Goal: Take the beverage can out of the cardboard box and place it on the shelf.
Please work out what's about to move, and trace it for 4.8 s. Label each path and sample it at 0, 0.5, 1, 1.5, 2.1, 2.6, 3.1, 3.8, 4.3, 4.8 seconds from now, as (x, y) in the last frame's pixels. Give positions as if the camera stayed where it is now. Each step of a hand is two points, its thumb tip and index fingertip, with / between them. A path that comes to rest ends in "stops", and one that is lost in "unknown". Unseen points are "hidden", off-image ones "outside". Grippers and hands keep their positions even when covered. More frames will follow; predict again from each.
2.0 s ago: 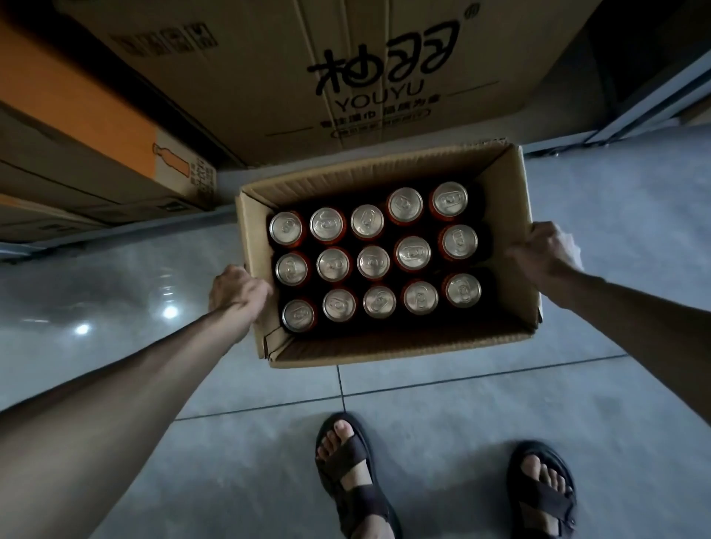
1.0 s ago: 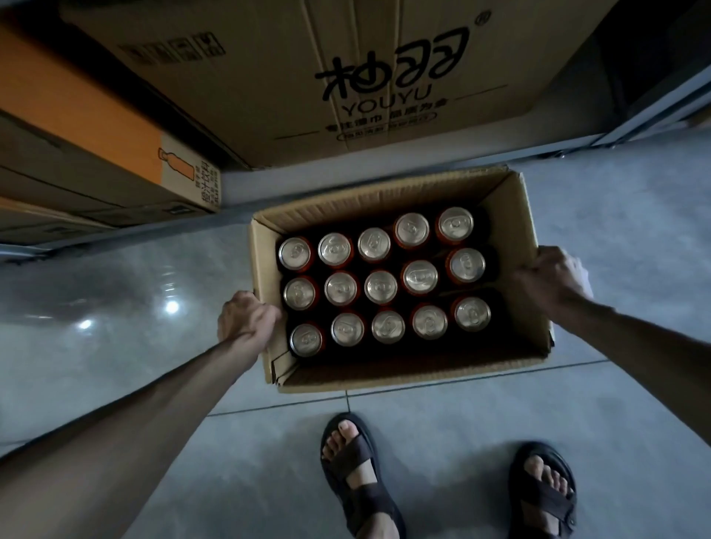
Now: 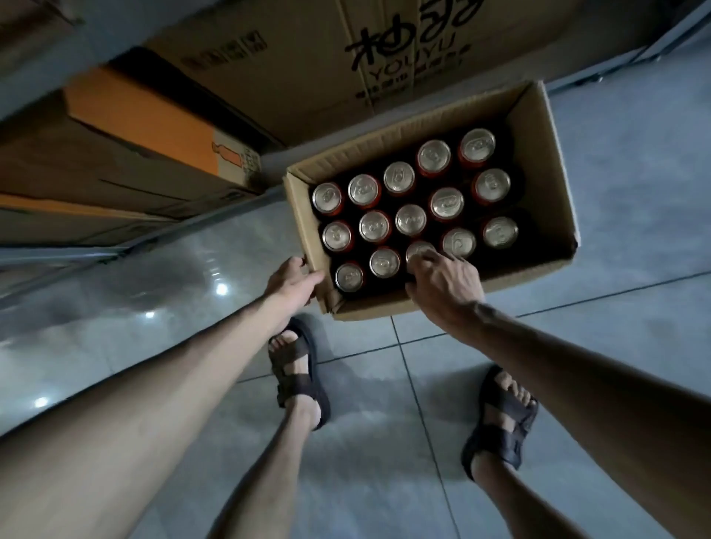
open cardboard box: (431, 204) (440, 206) (396, 241) stops
red beverage can: (349, 278) (327, 276) (307, 288) hidden hidden hidden hidden hidden hidden hidden
left hand: (329, 272)/(314, 265) (322, 274)/(318, 267) (337, 327)/(337, 237) unknown
right hand: (412, 278)/(413, 264) (348, 273)/(346, 258) (350, 284)/(397, 286) unknown

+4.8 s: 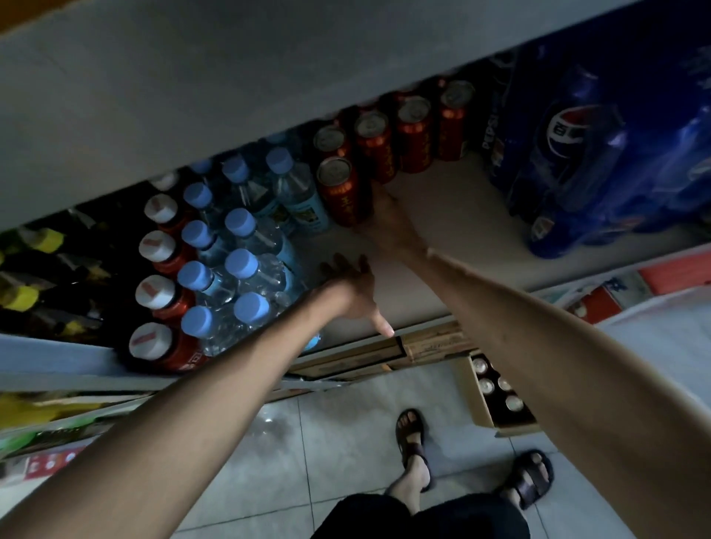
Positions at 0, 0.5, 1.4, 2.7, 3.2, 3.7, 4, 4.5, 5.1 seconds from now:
open cardboard box: (500, 396) (500, 396) (536, 387) (533, 396) stops
red beverage can: (514, 403) (514, 403) (515, 405) outside (539, 305) (431, 237) (399, 184) (384, 183) (380, 175)
left hand: (389, 334)/(357, 250) (527, 360)/(532, 349) (482, 395)/(477, 389) outside (547, 363)/(531, 292) (437, 299)/(403, 255) (408, 328)/(373, 247) stops
right hand: (361, 202)/(362, 188) (563, 393)/(550, 383) (509, 406)/(515, 397) outside (539, 324)/(523, 291) (424, 249)/(426, 227) (389, 215)/(395, 172) (366, 204)/(392, 168) (377, 206)/(400, 178)

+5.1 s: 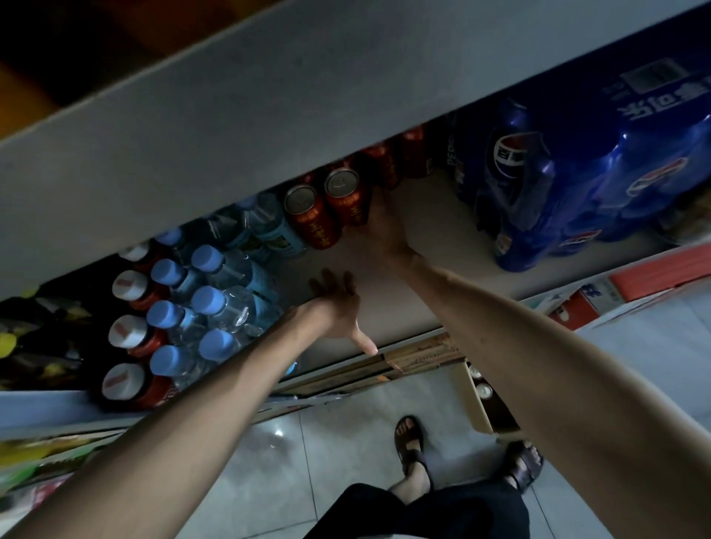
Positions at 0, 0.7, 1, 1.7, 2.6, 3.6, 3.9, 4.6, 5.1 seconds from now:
open cardboard box: (489, 402) (489, 402) (489, 402) (535, 389) (525, 389) stops
red beverage can: (484, 391) (484, 391) (484, 391) (484, 391) (636, 433) (453, 326) (418, 276) (392, 184) (388, 186)
left hand: (377, 350)/(343, 268) (539, 414)/(543, 409) (506, 424)/(498, 409) (479, 395)/(467, 383) (625, 458)/(617, 422) (468, 373)/(443, 307) (440, 317)/(408, 270) (400, 351)/(376, 261) (399, 350)/(375, 265)
right hand: (347, 228)/(368, 197) (598, 420)/(590, 420) (556, 448)/(553, 441) (480, 389)/(482, 389) (655, 426)/(647, 420) (450, 321)/(453, 286) (403, 301)/(408, 274) (380, 220)/(388, 176) (378, 212)/(389, 183)

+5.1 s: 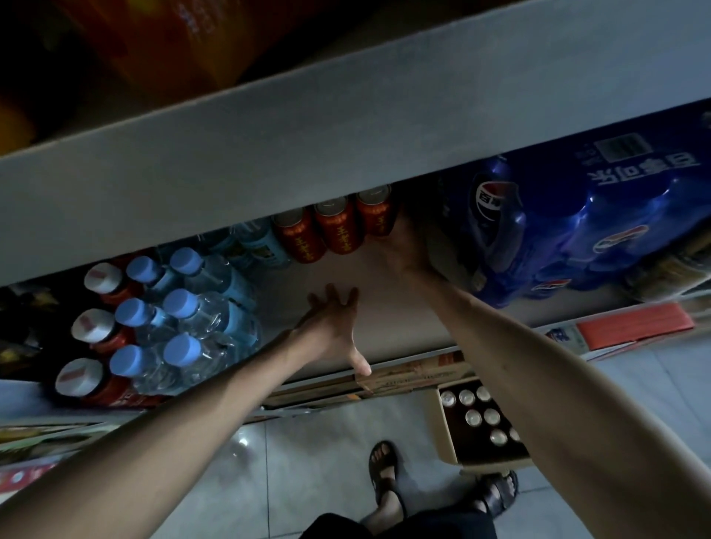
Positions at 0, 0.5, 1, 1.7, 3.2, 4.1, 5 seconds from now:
open cardboard box: (480, 428) (480, 428) (480, 428) (503, 416) (500, 423) stops
red beverage can: (473, 418) (473, 418) (473, 418) (473, 421) (577, 466) (420, 227) hidden
left hand: (367, 373)/(355, 285) (371, 372)/(355, 296) (503, 461)/(496, 456) (446, 426)/(435, 405) outside/(569, 444) (357, 361)/(326, 285) (353, 371)/(324, 288)
right hand: (364, 234)/(378, 207) (402, 292)/(410, 257) (544, 477)/(539, 472) (473, 423)/(478, 415) (608, 484)/(603, 419) (425, 260)/(434, 248) unknown

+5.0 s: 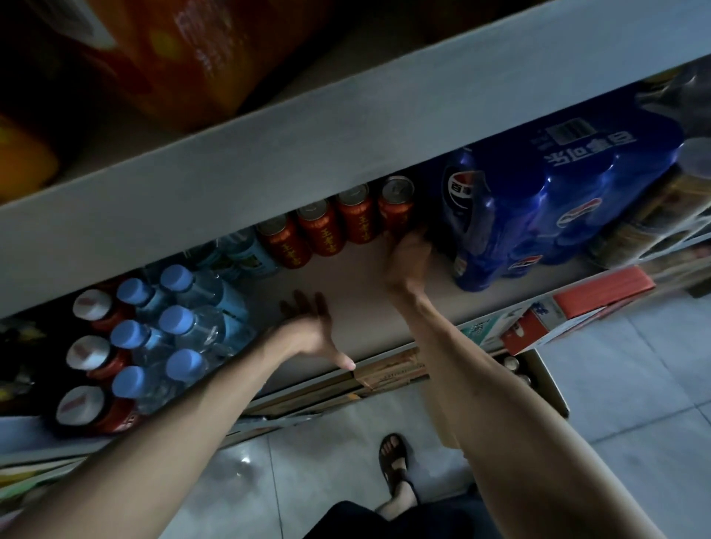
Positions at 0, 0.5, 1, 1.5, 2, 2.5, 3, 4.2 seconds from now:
open cardboard box: (513, 380) (513, 380) (513, 380) (513, 380) (513, 380) (499, 397) (488, 407) (488, 407)
red beverage can: (500, 419) (500, 419) (500, 419) (500, 419) (500, 419) (495, 418) (490, 424) (514, 416)
left hand: (352, 365)/(315, 290) (354, 365)/(318, 290) (355, 368)/(321, 301) (513, 432)/(506, 429) (468, 440)/(444, 408) (445, 412)/(433, 394) (455, 429)/(439, 401) (515, 441)/(487, 370)

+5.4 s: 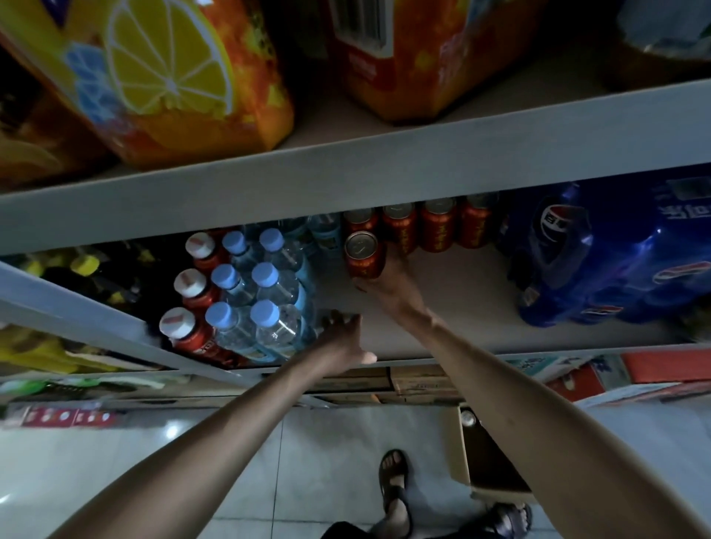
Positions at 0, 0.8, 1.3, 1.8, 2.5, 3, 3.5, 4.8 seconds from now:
open cardboard box: (494, 456) (494, 456) (494, 456) (494, 456) (523, 452) (514, 465) stops
red beverage can: (514, 449) (514, 449) (514, 449) (514, 449) (510, 445) (534, 471) (684, 507) (412, 272)
left hand: (373, 354)/(355, 310) (379, 358)/(359, 311) (495, 428)/(498, 414) (493, 474)/(478, 447) (462, 443)/(451, 428) (511, 480)/(522, 452) outside/(674, 495) (397, 351)/(357, 296)
right hand: (351, 279)/(372, 240) (352, 279)/(369, 244) (530, 429)/(520, 414) (543, 516)/(553, 505) (508, 446)/(510, 438) (528, 475)/(546, 457) (695, 487)/(700, 474) (400, 297)/(418, 260)

